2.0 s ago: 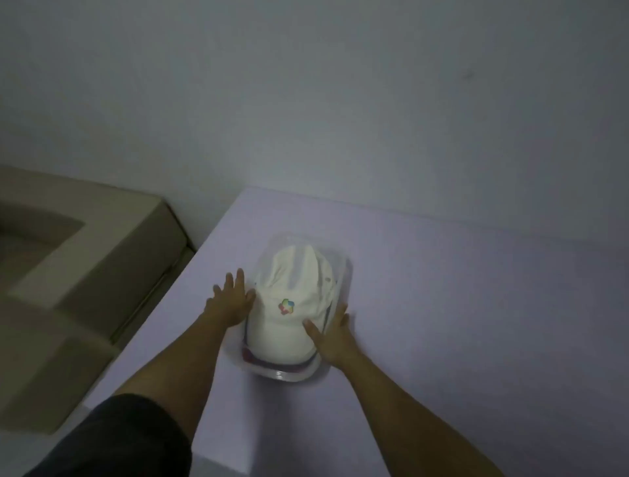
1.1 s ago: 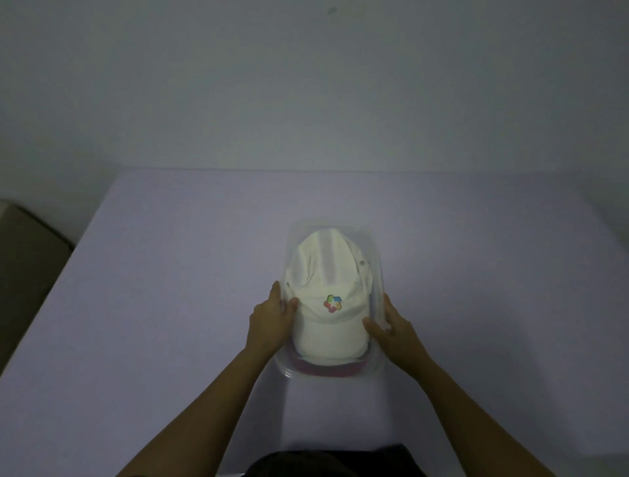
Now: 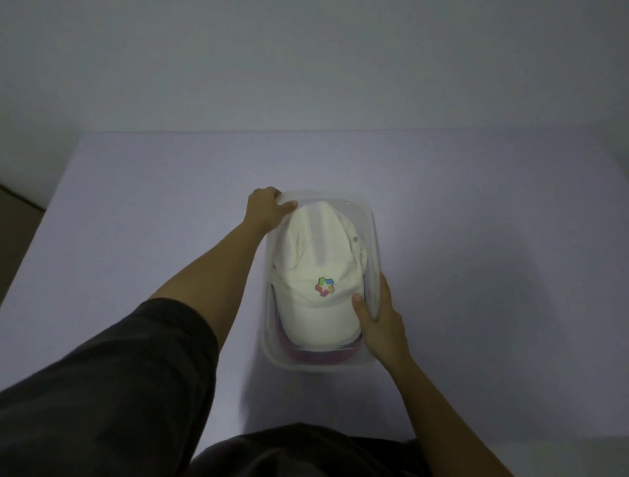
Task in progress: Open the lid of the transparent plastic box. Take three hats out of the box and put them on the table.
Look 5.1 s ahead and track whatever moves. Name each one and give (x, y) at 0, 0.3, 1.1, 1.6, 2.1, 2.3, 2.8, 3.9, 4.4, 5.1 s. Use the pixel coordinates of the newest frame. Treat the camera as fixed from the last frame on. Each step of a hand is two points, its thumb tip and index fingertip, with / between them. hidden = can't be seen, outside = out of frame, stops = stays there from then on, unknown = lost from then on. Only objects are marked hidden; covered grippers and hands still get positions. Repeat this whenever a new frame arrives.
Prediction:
transparent plastic lid: (320, 278) (320, 278) (324, 274) (322, 274) (321, 275) (322, 275) (322, 271) (195, 280) (195, 282) (191, 285)
left hand: (295, 200)/(278, 196) (296, 199)/(277, 203) (282, 294)/(260, 291) (277, 319)/(265, 345) (278, 317)/(261, 339) (279, 317)/(258, 331) (290, 309)/(260, 299) (142, 321)/(131, 314) (141, 324)/(122, 322) (264, 296)/(268, 294)
right hand: (355, 294)/(380, 272) (357, 293)/(382, 272) (357, 293)/(382, 274) (357, 292)/(381, 274) (358, 292)/(380, 273) (367, 290)/(379, 271) (365, 296)/(377, 266) (369, 306)/(383, 273) (359, 297)/(382, 273) (328, 270)/(346, 258)

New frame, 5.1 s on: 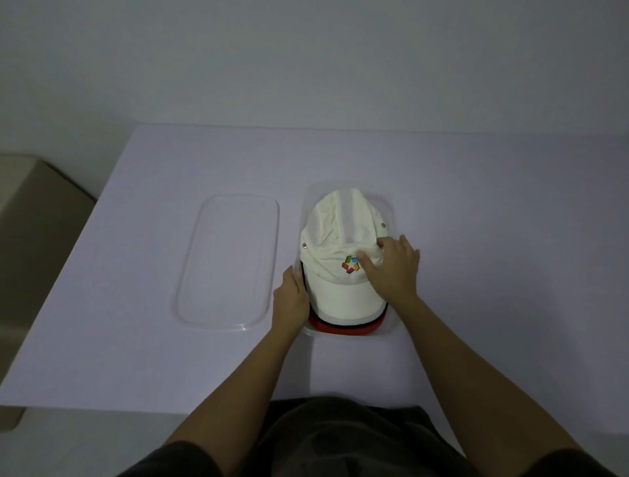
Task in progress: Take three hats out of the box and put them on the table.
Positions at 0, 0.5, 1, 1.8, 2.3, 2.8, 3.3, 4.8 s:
white cap with colorful star logo: (345, 256) (420, 191) (457, 221) (456, 201) stops
red cap with black patch: (344, 329) (344, 329) (344, 329) (345, 260) (477, 272) (457, 281) stops
navy cap with maroon brim: hidden hidden hidden hidden (347, 264) (347, 264) (343, 263) (546, 246)
left hand: (299, 270)/(301, 271) (296, 269)/(303, 284) (300, 269)/(304, 278) (298, 267)/(302, 277) (298, 270)/(299, 275) (299, 269)/(300, 273) (298, 268)/(300, 273) (294, 272)/(289, 263)
right hand: (359, 251)/(375, 243) (469, 189)/(472, 184) (479, 216)/(484, 207) (359, 223)/(363, 226) (522, 214)/(525, 230) (485, 238)/(492, 230) (343, 261)/(371, 226) (552, 257)/(566, 264)

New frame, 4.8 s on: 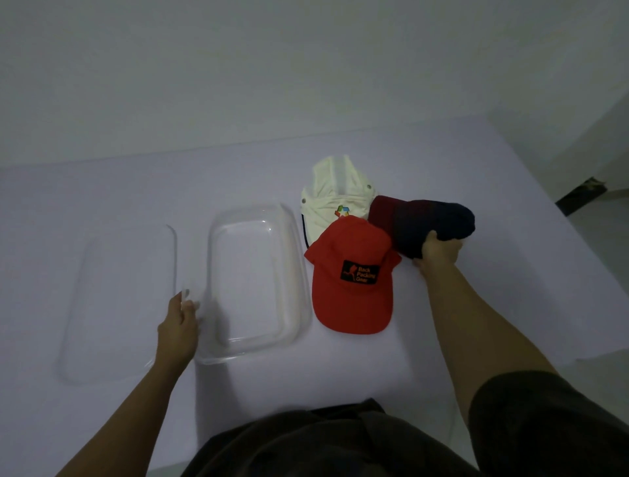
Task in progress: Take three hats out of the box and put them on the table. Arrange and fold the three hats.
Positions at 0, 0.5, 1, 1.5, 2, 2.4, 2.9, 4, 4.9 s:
transparent plastic box: (251, 282) (249, 281) (247, 280) (222, 282) (229, 282) stops
red cap with black patch: (353, 273) (353, 273) (353, 273) (353, 273) (353, 273) (353, 273) (352, 279) (341, 265) (337, 271)
left hand: (185, 300)/(185, 291) (186, 300)/(186, 291) (180, 301)/(179, 293) (153, 307)/(159, 300) (161, 296)/(142, 283) (309, 293)/(299, 273) (336, 297)/(322, 287) (311, 265)/(311, 264) (356, 280)/(333, 269)
right hand: (429, 233)/(444, 237) (399, 208)/(421, 196) (286, 296)/(295, 266) (264, 296)/(271, 266) (262, 289)/(278, 265) (374, 279)/(388, 268) (368, 303)/(379, 287) (380, 271)/(385, 252) (338, 342)/(362, 269)

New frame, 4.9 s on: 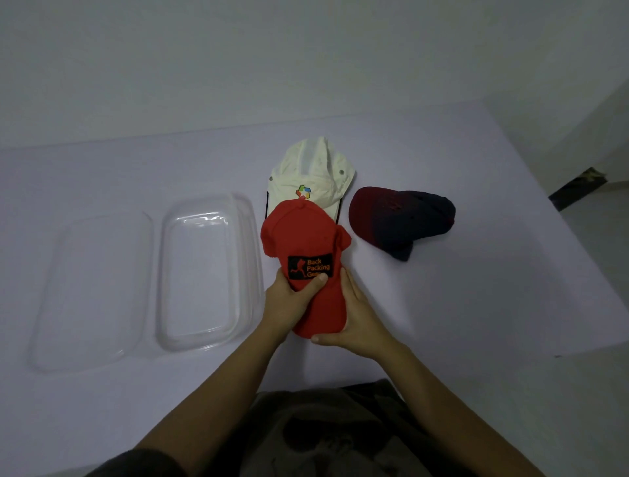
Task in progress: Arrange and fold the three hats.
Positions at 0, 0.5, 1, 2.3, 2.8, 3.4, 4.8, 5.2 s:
red cap with black patch: (309, 265) (310, 260) (317, 247) (321, 239) (314, 233) (304, 233) (317, 258) (317, 257)
left hand: (326, 275)/(305, 262) (326, 267)/(307, 251) (286, 264)/(306, 264) (284, 229)/(314, 239) (266, 231)/(280, 233) (324, 246)/(304, 223) (333, 280)/(291, 251) (303, 242)/(275, 219)
right hand: (305, 337)/(335, 262) (316, 322)/(341, 260) (374, 265)/(353, 258) (365, 215)/(342, 220) (336, 258)/(357, 223) (306, 316)/(341, 227) (314, 332)/(351, 259) (343, 282)/(369, 227)

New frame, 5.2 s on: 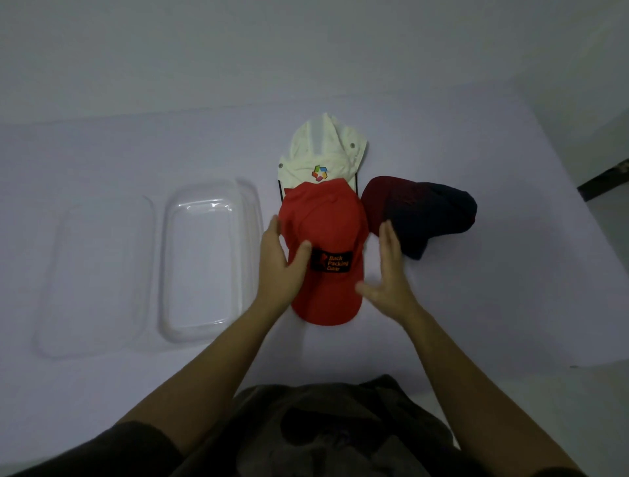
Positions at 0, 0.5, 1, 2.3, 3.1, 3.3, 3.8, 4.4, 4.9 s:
white cap with colorful star logo: (321, 157) (324, 152) (319, 132) (320, 65) (325, 74) (321, 78) (313, 76) (324, 100) (315, 94)
left hand: (311, 239)/(281, 212) (297, 157)/(277, 154) (297, 133)/(286, 130) (306, 120)/(284, 77) (298, 122)/(283, 93) (295, 130)/(287, 89) (314, 126)/(297, 89) (301, 156)/(287, 122) (305, 152)/(307, 146)
right hand: (351, 282)/(381, 224) (338, 162)/(353, 155) (330, 143)/(342, 137) (337, 153)/(367, 77) (350, 139)/(372, 90) (338, 135)/(355, 86) (309, 132)/(324, 100) (346, 156)/(367, 109) (323, 149)/(328, 110)

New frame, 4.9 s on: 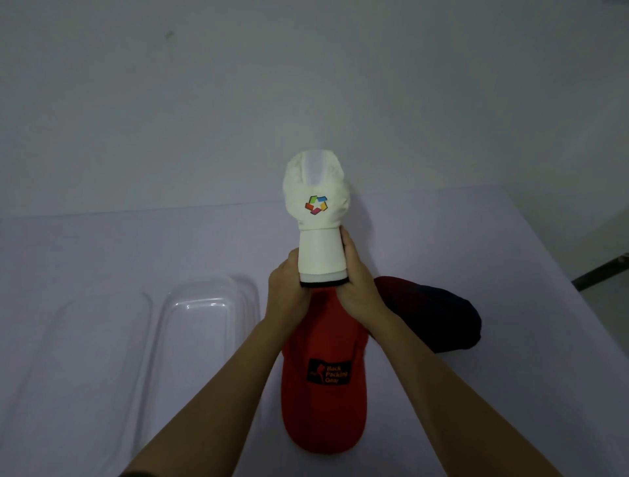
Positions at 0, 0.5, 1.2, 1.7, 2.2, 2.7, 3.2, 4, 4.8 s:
white cap with colorful star logo: (317, 215) (313, 215) (317, 224) (321, 217) (320, 223) (320, 222) (328, 207) (315, 226) (315, 229)
left hand: (307, 268)/(309, 260) (302, 260)/(300, 247) (322, 263)/(302, 232) (317, 262)/(293, 231) (314, 262)/(298, 233) (322, 258)/(305, 232) (302, 265)/(303, 217) (311, 265)/(300, 243) (335, 250)/(338, 230)
right hand: (324, 265)/(330, 230) (332, 259)/(346, 223) (329, 257)/(330, 229) (345, 267)/(366, 219) (330, 263)/(335, 231) (324, 257)/(330, 233) (342, 272)/(345, 223) (318, 268)/(337, 230) (396, 257)/(414, 235)

